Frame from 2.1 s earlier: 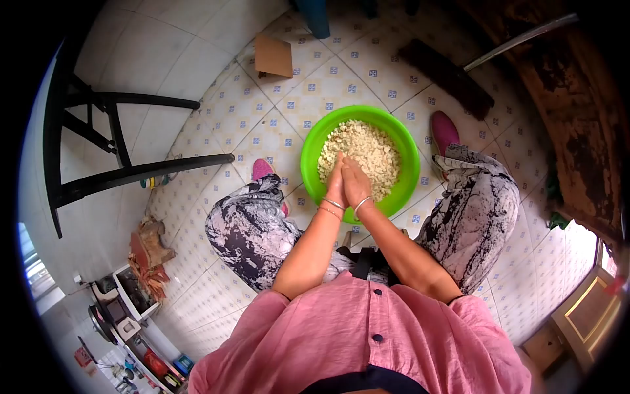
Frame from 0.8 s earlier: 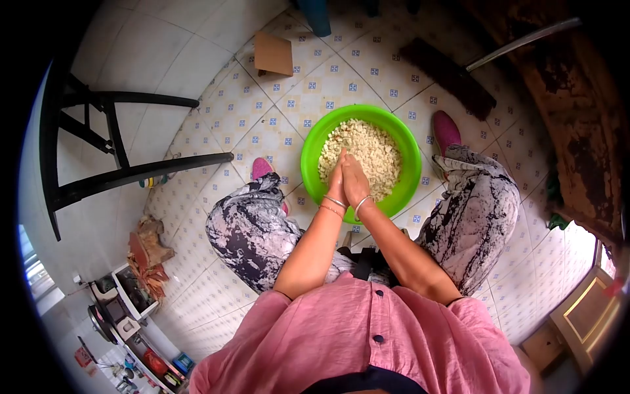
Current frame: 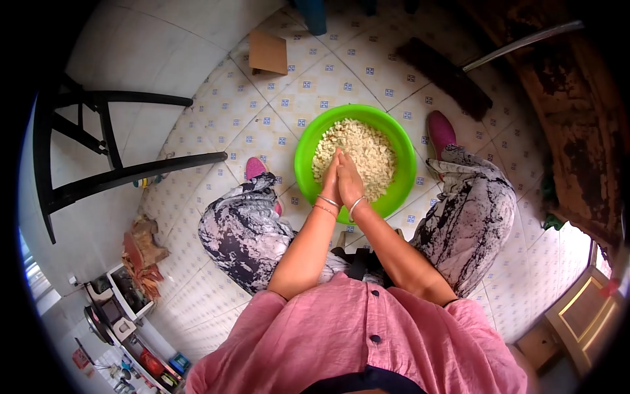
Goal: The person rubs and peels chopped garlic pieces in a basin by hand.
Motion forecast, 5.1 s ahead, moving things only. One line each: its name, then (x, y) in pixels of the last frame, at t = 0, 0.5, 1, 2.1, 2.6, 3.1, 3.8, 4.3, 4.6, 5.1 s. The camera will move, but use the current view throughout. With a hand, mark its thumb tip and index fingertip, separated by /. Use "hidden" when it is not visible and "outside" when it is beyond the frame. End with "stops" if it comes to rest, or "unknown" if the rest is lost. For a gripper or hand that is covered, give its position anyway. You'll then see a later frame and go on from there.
chopped garlic pieces: (349, 155) (349, 154) (352, 157) (355, 160) (359, 148) (352, 138) (360, 161) (352, 156) (356, 156) (347, 158)
left hand: (335, 153)/(351, 154) (339, 159)/(354, 158) (357, 170)/(362, 164) (340, 158)/(334, 149) (350, 120)/(350, 122) (347, 130)/(351, 128) (350, 167)/(365, 168) (341, 156)/(354, 161) (348, 159)/(361, 157) (343, 161)/(357, 165)
right hand: (345, 158)/(346, 150) (345, 157)/(345, 154) (361, 143)/(355, 147) (390, 136)/(386, 140) (379, 124)/(374, 132) (355, 130)/(350, 129) (353, 161)/(354, 153) (334, 171)/(337, 160) (357, 153)/(357, 146) (351, 154)/(352, 148)

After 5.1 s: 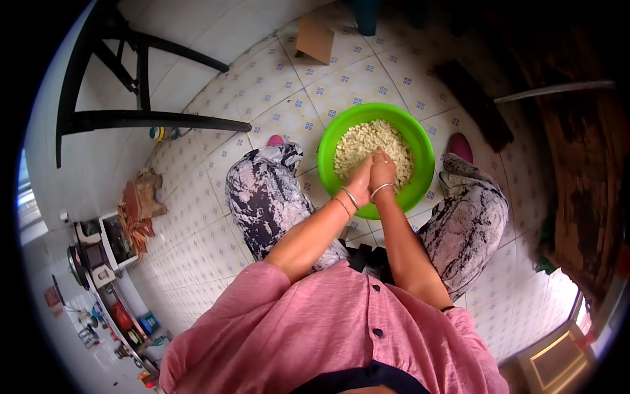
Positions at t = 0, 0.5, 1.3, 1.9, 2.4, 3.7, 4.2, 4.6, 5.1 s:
chopped garlic pieces: (373, 153) (357, 153) (363, 158) (359, 159) (357, 157) (367, 156) (373, 151) (365, 144) (361, 143)
left hand: (370, 154)/(382, 160) (357, 146)/(368, 154) (367, 157)/(379, 160) (364, 156)/(380, 161) (362, 151)/(377, 155) (373, 162)/(365, 153) (342, 129)/(346, 138) (349, 123)/(352, 129) (357, 132)/(366, 134)
right hand: (377, 150)/(378, 146) (353, 162)/(353, 155) (377, 151)/(371, 154) (370, 152)/(369, 154) (366, 156)/(361, 151) (382, 146)/(381, 147) (386, 119)/(387, 121) (364, 122)/(369, 125) (360, 131)/(360, 132)

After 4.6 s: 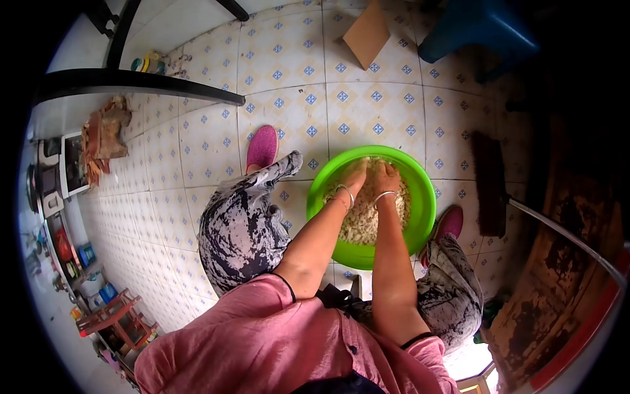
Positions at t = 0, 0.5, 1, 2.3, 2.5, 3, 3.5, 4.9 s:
chopped garlic pieces: (370, 183) (371, 191) (372, 219) (372, 207) (367, 208) (369, 208) (369, 208) (368, 203)
left hand: (366, 157)/(363, 160) (372, 178)/(381, 184) (381, 218)/(393, 228) (374, 216)/(383, 213) (369, 202)/(378, 212) (369, 212)/(382, 215) (376, 217)/(386, 220) (368, 196)/(379, 206)
right hand: (380, 160)/(382, 162) (377, 178)/(375, 177) (383, 212)/(385, 204) (381, 209)/(382, 199) (370, 216)/(371, 203) (377, 211)/(376, 200) (382, 208)/(373, 200) (363, 216)/(370, 205)

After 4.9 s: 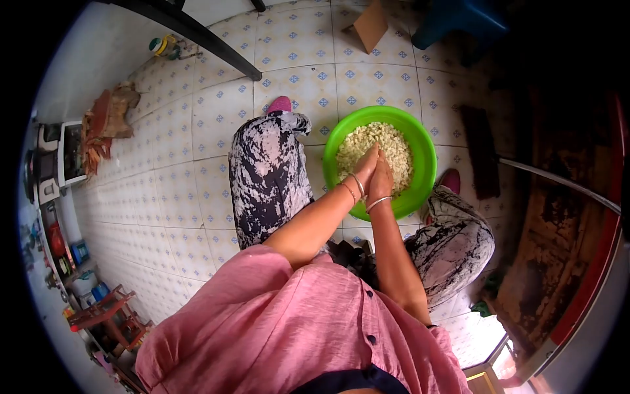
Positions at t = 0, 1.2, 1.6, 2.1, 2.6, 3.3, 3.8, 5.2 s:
chopped garlic pieces: (376, 154) (374, 153) (376, 152) (377, 159) (378, 156) (387, 145) (381, 155) (384, 157)
left hand: (377, 141)/(386, 154) (383, 147)/(389, 157) (378, 147)/(389, 156) (358, 133)/(355, 131) (372, 121)/(369, 130) (388, 130)/(384, 130) (380, 137)/(382, 142) (376, 144)/(382, 154)
right hand: (371, 167)/(376, 161) (386, 157)/(377, 155) (380, 156)/(381, 152) (413, 144)/(411, 145) (399, 136)/(396, 140) (397, 138)/(394, 133) (392, 152)/(393, 140) (384, 159)/(383, 150)

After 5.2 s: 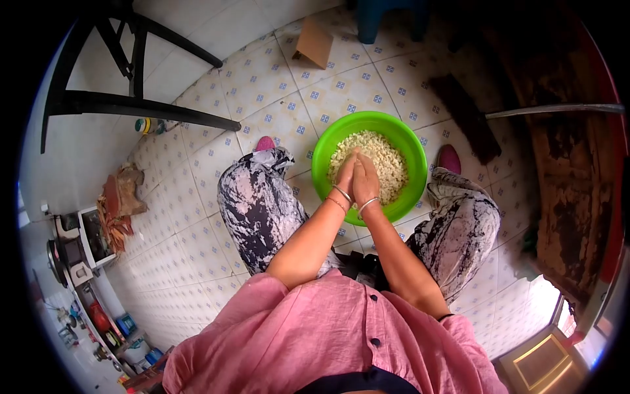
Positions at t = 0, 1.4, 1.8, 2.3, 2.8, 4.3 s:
left hand: (352, 151)/(361, 159) (367, 158)/(377, 161) (362, 158)/(370, 164) (352, 148)/(365, 158) (352, 153)/(365, 158) (346, 136)/(345, 142)
right hand: (360, 163)/(359, 155) (375, 152)/(372, 149) (367, 158)/(363, 153) (363, 158)/(359, 154) (362, 156)/(359, 154) (381, 136)/(383, 144)

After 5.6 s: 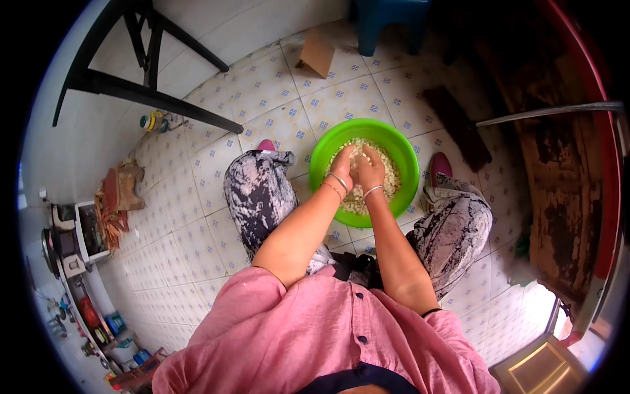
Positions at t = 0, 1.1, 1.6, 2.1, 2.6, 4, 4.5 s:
left hand: (351, 146)/(355, 149) (358, 162)/(367, 162) (363, 161)/(371, 161) (361, 160)/(371, 164) (358, 153)/(366, 162) (368, 156)/(371, 161) (365, 157)/(368, 156)
right hand: (360, 156)/(361, 149) (364, 160)/(364, 153) (371, 156)/(365, 153) (365, 157)/(361, 156) (361, 159)/(360, 156) (377, 155)/(365, 154) (377, 157)/(370, 153)

